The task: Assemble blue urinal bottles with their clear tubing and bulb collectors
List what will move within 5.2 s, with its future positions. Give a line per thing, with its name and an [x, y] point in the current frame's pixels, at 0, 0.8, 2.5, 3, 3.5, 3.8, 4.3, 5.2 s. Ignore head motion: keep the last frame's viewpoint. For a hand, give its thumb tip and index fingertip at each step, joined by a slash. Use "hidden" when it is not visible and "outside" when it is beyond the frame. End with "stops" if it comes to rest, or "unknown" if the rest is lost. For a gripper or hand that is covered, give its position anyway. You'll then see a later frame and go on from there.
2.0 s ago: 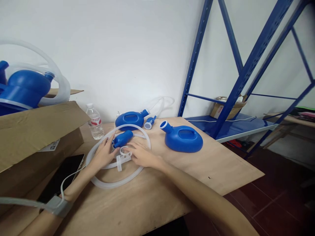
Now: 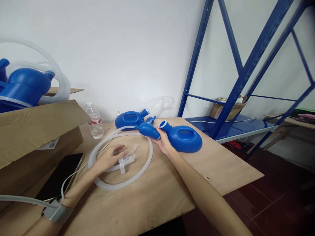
blue bulb collector: [149, 130] [141, 137] [132, 159] [135, 160] [144, 148] [143, 147] [140, 149] [136, 154]
translucent round lid: [124, 153] [124, 156] [128, 140] [136, 141] [149, 132] [148, 134] [146, 136] [145, 140]
left hand: [128, 150]/[125, 144] [124, 155]/[124, 151] [127, 146]/[128, 136] [128, 148]/[132, 138] [128, 144]/[128, 142] [129, 144]/[128, 140] [130, 148]/[128, 139] [127, 149]/[129, 141]
right hand: [155, 127]/[155, 128] [148, 132]/[150, 130] [133, 140]/[129, 139] [134, 139]/[130, 138] [143, 133]/[142, 125] [140, 137]/[140, 126] [138, 139]/[139, 133] [132, 145]/[134, 139]

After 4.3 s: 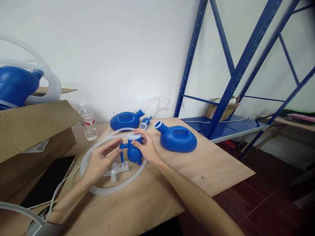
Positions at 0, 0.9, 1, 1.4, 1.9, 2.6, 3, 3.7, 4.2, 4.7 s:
blue bulb collector: [134, 150] [130, 155] [130, 155] [131, 154] [130, 155] [131, 155] [132, 153] [133, 151] stops
translucent round lid: [134, 136] [131, 141] [131, 140] [131, 141] [128, 144] [128, 143] [130, 141] [133, 139] [135, 137] [136, 137]
left hand: [124, 149]/[122, 140] [120, 151]/[123, 142] [120, 150]/[122, 141] [122, 148]/[118, 135] [122, 148]/[121, 144] [123, 148]/[120, 147] [123, 149]/[121, 147] [123, 148]/[125, 145] [119, 150]/[127, 142] [119, 150]/[127, 147]
right hand: [131, 140]/[133, 134] [125, 146]/[128, 140] [125, 146]/[128, 139] [126, 146]/[129, 139] [123, 152]/[124, 143] [123, 149]/[125, 141] [127, 145]/[129, 139] [130, 141]/[132, 137] [133, 139]/[135, 136] [136, 139]/[136, 136]

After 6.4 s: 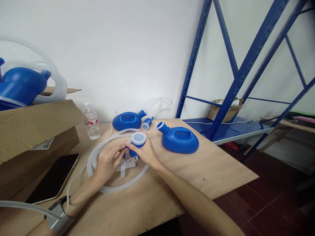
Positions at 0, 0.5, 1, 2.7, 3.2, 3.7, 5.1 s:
blue bulb collector: [136, 146] [137, 145] [137, 146] [136, 147] [137, 145] [140, 142] [130, 138]
coiled clear tubing with connector cap: [119, 162] [119, 162] [119, 162] [119, 162] [119, 162] [119, 162] [124, 157]
left hand: [125, 150]/[127, 147] [128, 152]/[129, 151] [128, 152]/[128, 152] [127, 151]/[126, 154] [129, 149]/[128, 153] [129, 145]/[128, 146] [136, 138]/[135, 127]

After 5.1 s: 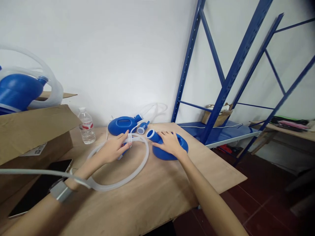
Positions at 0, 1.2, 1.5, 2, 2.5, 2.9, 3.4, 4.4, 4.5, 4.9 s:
coiled clear tubing with connector cap: [118, 162] [121, 158] [119, 153] [120, 156] stops
left hand: [131, 143]/[130, 132] [154, 142]/[151, 133] [156, 129]/[154, 136] [155, 134]/[152, 138] [155, 136]/[151, 138] stops
right hand: [152, 144]/[156, 135] [149, 146]/[152, 135] [158, 137]/[155, 130] [157, 137]/[155, 139] [158, 141]/[157, 141] stops

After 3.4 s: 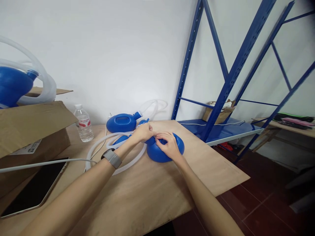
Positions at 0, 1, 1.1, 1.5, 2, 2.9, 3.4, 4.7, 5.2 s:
blue urinal bottle: [165, 147] [165, 148] [165, 148] [165, 148] [165, 148] [165, 147] [164, 148] [166, 140] [166, 140]
blue bulb collector: [121, 140] [121, 140] [121, 140] [121, 140] [121, 140] [121, 140] [121, 140] [121, 144] [113, 153]
coiled clear tubing with connector cap: [116, 153] [116, 153] [116, 153] [116, 153] [116, 153] [116, 153] [116, 154] [123, 150] [128, 152]
translucent round lid: hidden hidden hidden hidden hidden hidden hidden [120, 151] [107, 161]
left hand: [155, 134]/[150, 135] [156, 134]/[150, 135] [155, 134]/[150, 135] [153, 134]/[150, 134] [155, 134]/[149, 134] [154, 134]/[151, 135] [154, 134]/[150, 136] [124, 150]/[120, 139] [110, 162]/[113, 147]
right hand: [156, 139]/[155, 140] [156, 140]/[155, 142] [156, 139]/[155, 141] [156, 138]/[154, 140] [155, 139]/[154, 140] [156, 139]/[155, 141] [155, 139]/[153, 140] [138, 153]/[136, 152] [144, 141]/[143, 138]

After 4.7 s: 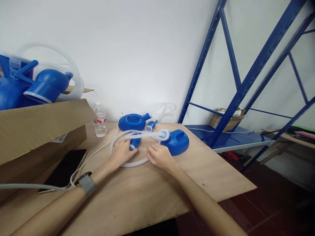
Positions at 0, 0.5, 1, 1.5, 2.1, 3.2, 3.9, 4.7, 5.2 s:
blue bulb collector: [135, 142] [129, 150] [129, 148] [127, 146] [128, 147] [123, 147] stops
coiled clear tubing with connector cap: [135, 148] [137, 150] [136, 150] [134, 149] [141, 145] [142, 143] [145, 135] [145, 141] [146, 142]
translucent round lid: [132, 148] [121, 156] [122, 156] [121, 154] [115, 152] [110, 152] [111, 156] [110, 152] [110, 152]
left hand: [136, 148]/[132, 138] [124, 157]/[127, 144] [122, 160]/[125, 145] [121, 156]/[123, 143] [125, 149]/[122, 144] [123, 149]/[113, 141] [126, 154]/[119, 145] [124, 151]/[117, 142] [125, 152]/[118, 142]
right hand: [150, 152]/[147, 151] [153, 142]/[151, 138] unknown

